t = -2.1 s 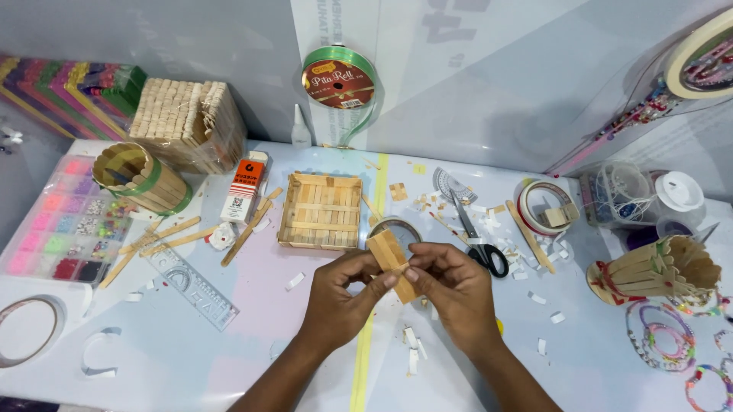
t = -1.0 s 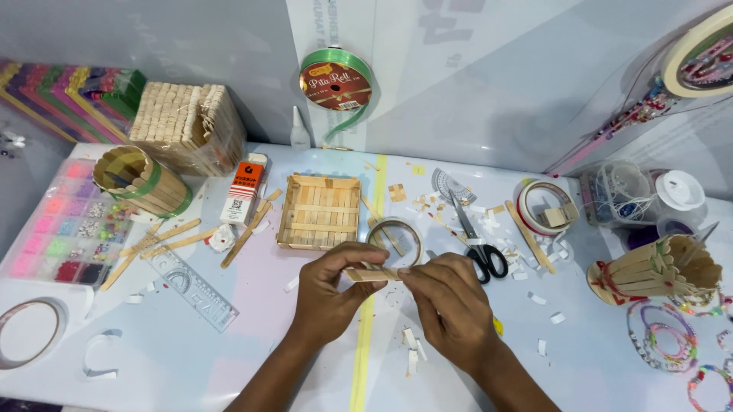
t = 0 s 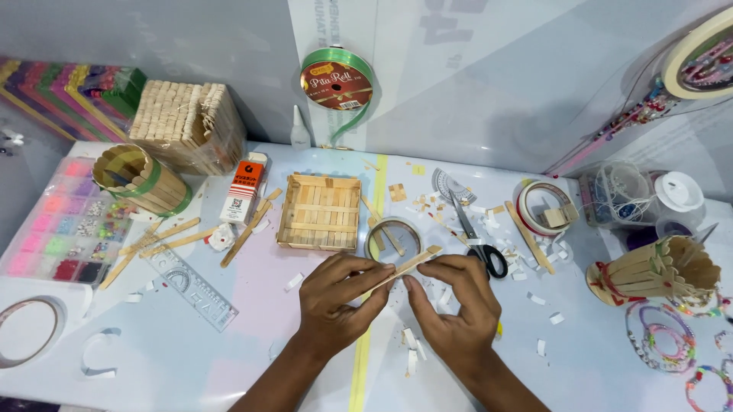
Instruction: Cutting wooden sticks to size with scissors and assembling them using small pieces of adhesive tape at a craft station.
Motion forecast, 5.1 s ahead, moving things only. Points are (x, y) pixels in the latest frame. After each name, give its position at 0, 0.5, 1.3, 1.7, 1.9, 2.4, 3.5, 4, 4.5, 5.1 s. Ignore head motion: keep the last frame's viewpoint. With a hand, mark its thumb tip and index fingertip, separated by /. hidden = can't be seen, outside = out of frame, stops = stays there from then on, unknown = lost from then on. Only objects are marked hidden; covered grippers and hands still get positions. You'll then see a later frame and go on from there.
right hand: (409, 276)/(423, 266) (405, 279)/(416, 272) (408, 286)/(415, 285) (408, 287)/(414, 288) (408, 287)/(414, 288) (403, 281)/(411, 278) stops

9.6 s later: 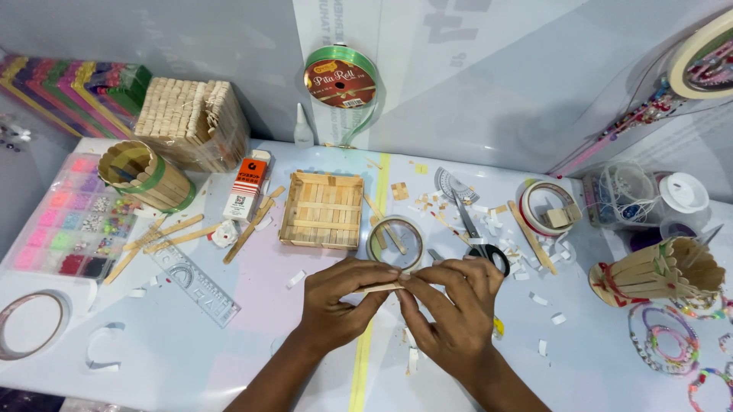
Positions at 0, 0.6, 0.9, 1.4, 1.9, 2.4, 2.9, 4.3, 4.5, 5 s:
flat panel of joined wooden sticks: (392, 286) (392, 286) (392, 286) (403, 273) (402, 275) (402, 269) (396, 270) (311, 221) (299, 217) (314, 222)
left hand: (392, 282)/(396, 275) (392, 283)/(394, 272) (393, 284)/(393, 271) (402, 289)/(383, 233) (394, 282)/(383, 248) (383, 269)/(383, 248) (393, 275)/(391, 279) (308, 230)/(318, 231) (294, 227)/(296, 225) (317, 228)/(312, 218)
right hand: (399, 283)/(404, 280) (403, 285)/(405, 280) (405, 285)/(406, 281) (417, 277)/(414, 275) (412, 276)/(410, 277) (415, 272)/(412, 269) (407, 275)/(404, 278) (420, 264)/(416, 255) (420, 254)/(417, 240) (394, 266)/(399, 263)

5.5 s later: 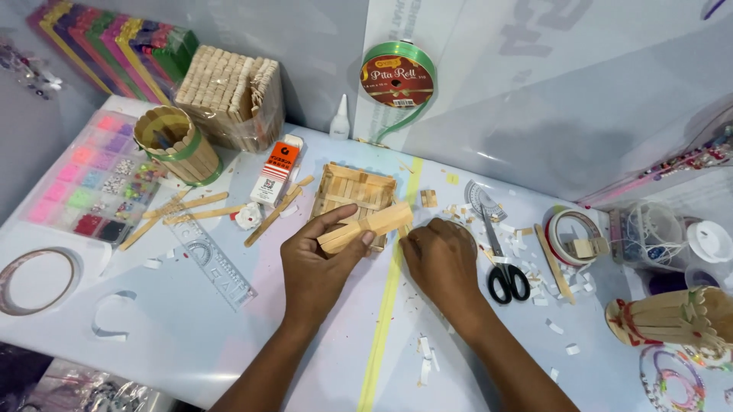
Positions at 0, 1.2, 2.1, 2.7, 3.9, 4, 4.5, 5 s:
flat panel of joined wooden sticks: (365, 227) (390, 255) (399, 262) (397, 261) (397, 248) stops
short wooden stick piece: hidden (441, 233) (418, 246) (417, 247) (425, 241) stops
left hand: (371, 236)/(355, 206) (397, 261)/(387, 221) (405, 268)/(394, 223) (405, 268)/(391, 221) (402, 269)/(390, 223) (403, 269)/(389, 222) (402, 268)/(388, 225) (399, 268)/(391, 241)
right hand: (408, 238)/(416, 250) (440, 236)/(438, 210) (415, 254)/(412, 232) (411, 256)/(409, 233) (417, 247)/(419, 225) stops

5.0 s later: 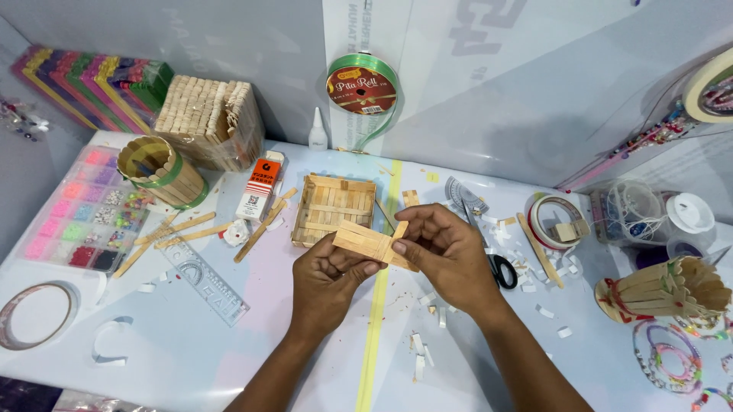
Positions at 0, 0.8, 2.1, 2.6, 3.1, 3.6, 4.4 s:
flat panel of joined wooden sticks: (376, 245) (372, 258) (355, 252) (367, 258) (369, 267) (371, 272) (376, 278)
short wooden stick piece: (397, 236) (437, 232) (417, 300) (417, 300) (417, 300) (417, 300) hidden
yellow utility knife: (476, 301) (476, 301) (484, 259) (429, 268) (418, 275) (398, 274) (402, 284)
left hand: (378, 266)/(370, 241) (366, 256)/(361, 224) (355, 248)/(341, 219) (365, 258)/(359, 257) (368, 259)/(371, 270) (372, 266)/(378, 266) (378, 274)/(378, 277)
right hand: (394, 243)/(396, 222) (437, 224)/(435, 209) (491, 280)/(491, 266) (434, 279)/(415, 256) (421, 290)/(409, 265) (431, 281)/(402, 261) (412, 292)/(392, 281)

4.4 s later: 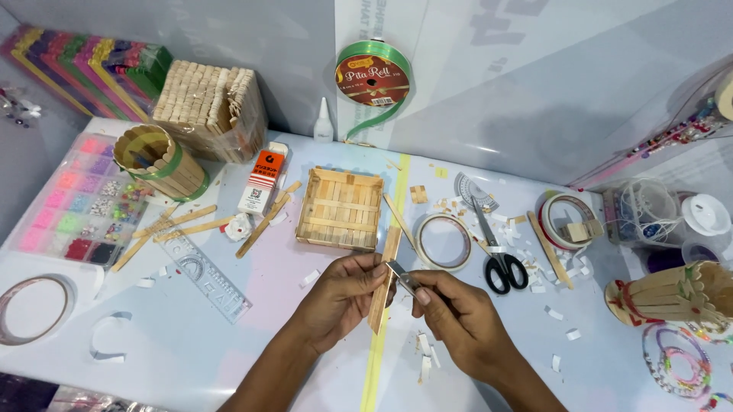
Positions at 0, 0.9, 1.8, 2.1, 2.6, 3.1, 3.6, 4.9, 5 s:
yellow utility knife: (415, 287) (411, 290) (417, 302) (423, 291) (426, 284) (411, 292) (407, 298) stops
left hand: (388, 274)/(388, 278) (387, 275)/(385, 284) (382, 271)/(383, 273) (378, 268)/(380, 272) (374, 268)/(373, 273) (374, 268)/(376, 270) (373, 269)/(380, 269) (381, 275)/(389, 274) (381, 276)/(392, 275)
right hand: (423, 294)/(402, 283) (419, 302)/(397, 277) (420, 323)/(403, 275) (426, 314)/(412, 263) (437, 307)/(423, 271) (422, 315)/(407, 273) (416, 319)/(401, 273) (408, 317)/(394, 268) (409, 319)/(396, 269)

